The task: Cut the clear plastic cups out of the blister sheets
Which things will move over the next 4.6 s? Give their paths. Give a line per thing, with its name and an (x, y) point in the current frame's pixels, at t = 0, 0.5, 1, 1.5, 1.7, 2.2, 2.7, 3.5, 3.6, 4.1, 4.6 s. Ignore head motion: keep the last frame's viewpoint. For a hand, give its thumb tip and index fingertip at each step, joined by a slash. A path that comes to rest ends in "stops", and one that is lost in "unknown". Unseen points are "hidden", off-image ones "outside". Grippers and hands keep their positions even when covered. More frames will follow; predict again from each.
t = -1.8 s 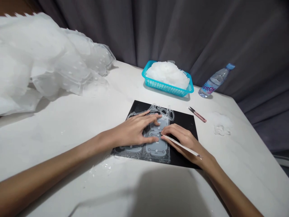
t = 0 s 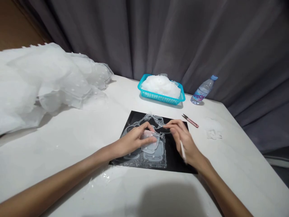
white tweezers: (182, 148) (168, 136) (180, 136) (175, 142) (177, 137) (176, 140) (174, 139) (177, 147) (177, 146) (181, 129) (177, 128)
clear plastic blister sheet: (145, 145) (145, 138) (149, 140) (154, 143) (159, 138) (159, 140) (159, 139) (157, 141) (157, 141) (159, 138) (155, 136)
clear plastic cup: (150, 142) (159, 156) (158, 144) (153, 137) (153, 135) (153, 134) (154, 133) (158, 135) (159, 136) (157, 135) (160, 84)
clear plastic cup: (155, 153) (155, 153) (155, 153) (166, 144) (170, 139) (168, 140) (168, 140) (168, 145) (169, 145) (170, 139) (167, 138)
left hand: (158, 138)/(155, 135) (162, 158)/(161, 166) (163, 141)/(159, 141) (159, 129)/(159, 134) (158, 126)/(158, 131) (149, 115)/(159, 128) (147, 113)/(160, 125) (141, 110)/(164, 124) (141, 110)/(165, 125) (155, 124)/(164, 127) (166, 79)/(163, 77)
right hand: (173, 129)/(163, 126) (164, 125)/(164, 130) (175, 123)/(173, 125) (173, 130)/(172, 133) (177, 126)/(176, 129) (171, 129)/(170, 131) (170, 129)/(170, 131) (170, 130)/(167, 132) (171, 129)/(167, 131) (179, 119)/(177, 125) (176, 118)/(175, 125)

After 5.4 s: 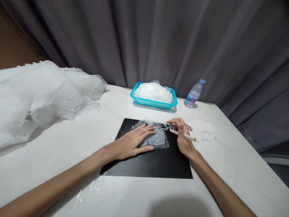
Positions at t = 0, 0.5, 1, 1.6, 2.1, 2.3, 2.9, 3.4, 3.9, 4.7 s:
white tweezers: (183, 135) (183, 143) (181, 149) (180, 150) (179, 149) (178, 150) (179, 151) (179, 151) (178, 161) (187, 146)
clear plastic cup: (158, 137) (157, 137) (157, 137) (157, 137) (157, 137) (157, 137) (157, 137) (157, 137) (157, 137) (159, 128)
left hand: (152, 150)/(158, 133) (154, 169)/(161, 149) (156, 169)/(161, 148) (157, 169)/(162, 148) (157, 170)/(160, 149) (157, 170)/(160, 149) (156, 170)/(161, 148) (156, 169)/(160, 148) (155, 170)/(159, 148) (150, 140)/(153, 139)
right hand: (181, 124)/(167, 124) (167, 143)/(166, 142) (166, 147)/(163, 148) (165, 149)/(161, 150) (164, 149)/(161, 149) (163, 148)/(160, 150) (165, 150)/(161, 150) (165, 149)/(161, 150) (163, 151)/(157, 147) (170, 133)/(163, 129)

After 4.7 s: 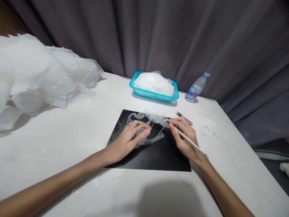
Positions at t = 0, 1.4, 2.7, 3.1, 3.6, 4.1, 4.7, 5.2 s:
white tweezers: (188, 140) (168, 128) (183, 157) (183, 164) (179, 160) (171, 150) (168, 142) (167, 141)
clear plastic cup: (160, 121) (147, 144) (149, 146) (150, 144) (150, 143) (150, 141) (150, 138) (150, 138)
left hand: (150, 132)/(152, 132) (153, 139)/(154, 142) (151, 137)/(158, 140) (152, 138)/(159, 137) (150, 134)/(159, 135) (146, 127)/(157, 133) (141, 120)/(156, 131) (141, 120)/(157, 130)
right hand: (171, 127)/(164, 122) (167, 124)/(165, 125) (161, 140)/(159, 140) (160, 141)/(160, 143) (163, 138)/(159, 139) (164, 132)/(161, 133) (164, 131)/(164, 131) (162, 131)/(164, 130)

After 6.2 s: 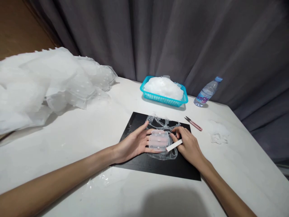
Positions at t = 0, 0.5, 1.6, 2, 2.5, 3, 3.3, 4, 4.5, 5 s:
left hand: (151, 121)/(166, 133) (150, 120)/(166, 132) (149, 120)/(166, 131) (142, 117)/(170, 135) (140, 116)/(172, 137) (143, 117)/(169, 134) (143, 116)/(169, 133) (143, 116)/(169, 132) (147, 121)/(172, 134) (158, 132)/(171, 134)

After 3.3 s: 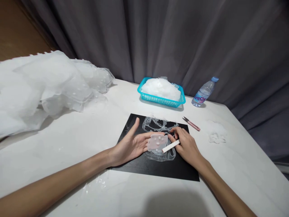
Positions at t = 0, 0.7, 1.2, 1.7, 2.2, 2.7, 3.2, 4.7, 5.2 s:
clear plastic cup: (158, 143) (157, 143) (157, 145) (157, 145) (157, 142) (157, 142) (155, 141) (151, 145) (167, 75)
left hand: (141, 118)/(167, 135) (140, 118)/(167, 133) (144, 123)/(170, 136) (155, 134)/(169, 135) (155, 136)/(164, 132) (154, 134)/(164, 130) (153, 133)/(163, 129) (158, 143)/(159, 137) (172, 75)/(166, 70)

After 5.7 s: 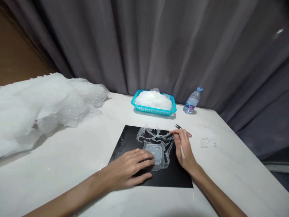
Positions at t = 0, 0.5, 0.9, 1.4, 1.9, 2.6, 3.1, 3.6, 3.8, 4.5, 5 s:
white tweezers: (182, 149) (179, 156) (180, 160) (178, 163) (180, 166) (178, 174) (178, 174) (176, 170) (176, 170) (181, 167) (180, 171)
left hand: (149, 176)/(158, 165) (148, 190)/(161, 160) (151, 180)/(161, 159) (151, 185)/(160, 161) stops
right hand: (176, 135)/(171, 134) (161, 154)/(162, 157) (163, 159)/(162, 159) (161, 161)/(159, 163) (163, 160)/(160, 163) (161, 163)/(159, 164) (160, 163)/(159, 162) (159, 163)/(158, 162) (161, 162)/(159, 163) (165, 161)/(162, 163) (164, 161)/(163, 163)

